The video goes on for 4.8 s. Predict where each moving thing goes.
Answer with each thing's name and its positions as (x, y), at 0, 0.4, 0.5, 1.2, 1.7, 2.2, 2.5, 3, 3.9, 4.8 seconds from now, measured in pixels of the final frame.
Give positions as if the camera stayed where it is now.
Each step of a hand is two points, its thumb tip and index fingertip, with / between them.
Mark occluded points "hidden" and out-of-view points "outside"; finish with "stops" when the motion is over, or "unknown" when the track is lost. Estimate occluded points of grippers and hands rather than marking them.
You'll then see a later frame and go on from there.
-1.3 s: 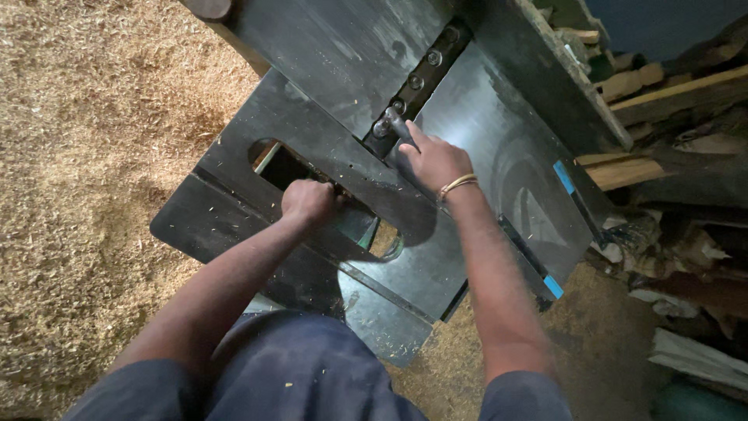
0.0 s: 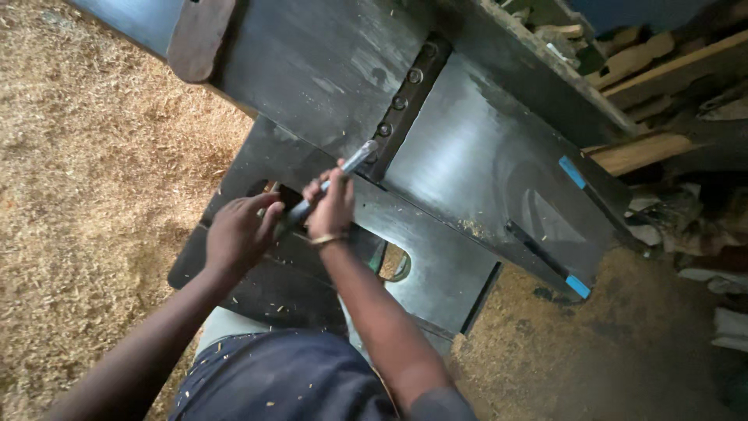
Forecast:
L-shaped metal socket wrench: (326, 188) (322, 95) (319, 130) (438, 179) (432, 179) (343, 217) (312, 158) (344, 129) (442, 168) (414, 197)
left hand: (280, 206)/(275, 195) (248, 196)/(244, 181) (267, 202)/(266, 189) (340, 237)/(325, 238) (342, 236)/(324, 239) (331, 236)/(326, 238) (329, 238)/(323, 239) (336, 235)/(326, 239) (344, 235)/(326, 238) (344, 235)/(326, 239)
right hand: (341, 166)/(336, 161) (351, 99)/(338, 97) (348, 114)/(341, 119) (402, 172)/(404, 150) (401, 173)/(402, 152) (361, 170)/(358, 180) (353, 148)/(347, 151) (370, 120)/(365, 119) (402, 167)/(397, 148) (389, 179)/(402, 165)

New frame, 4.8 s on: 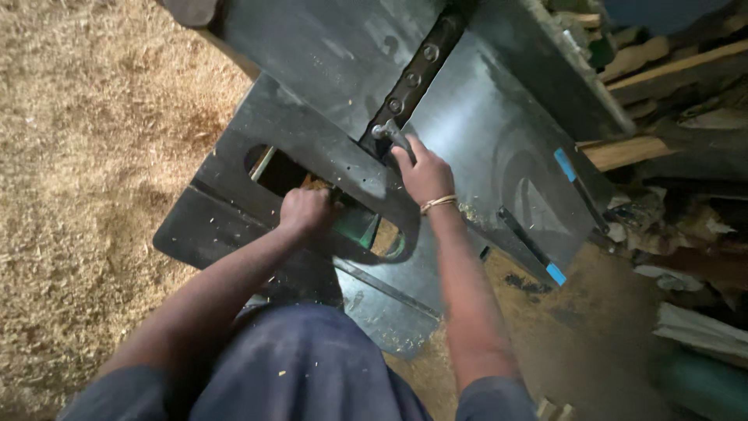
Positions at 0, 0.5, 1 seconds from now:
L-shaped metal socket wrench: (418, 171) (423, 178) (401, 199)
left hand: (342, 206)/(323, 208) (374, 145)/(362, 142) (421, 104)/(411, 86)
right hand: (396, 150)/(408, 137) (441, 213)/(448, 196) (406, 223)/(417, 223)

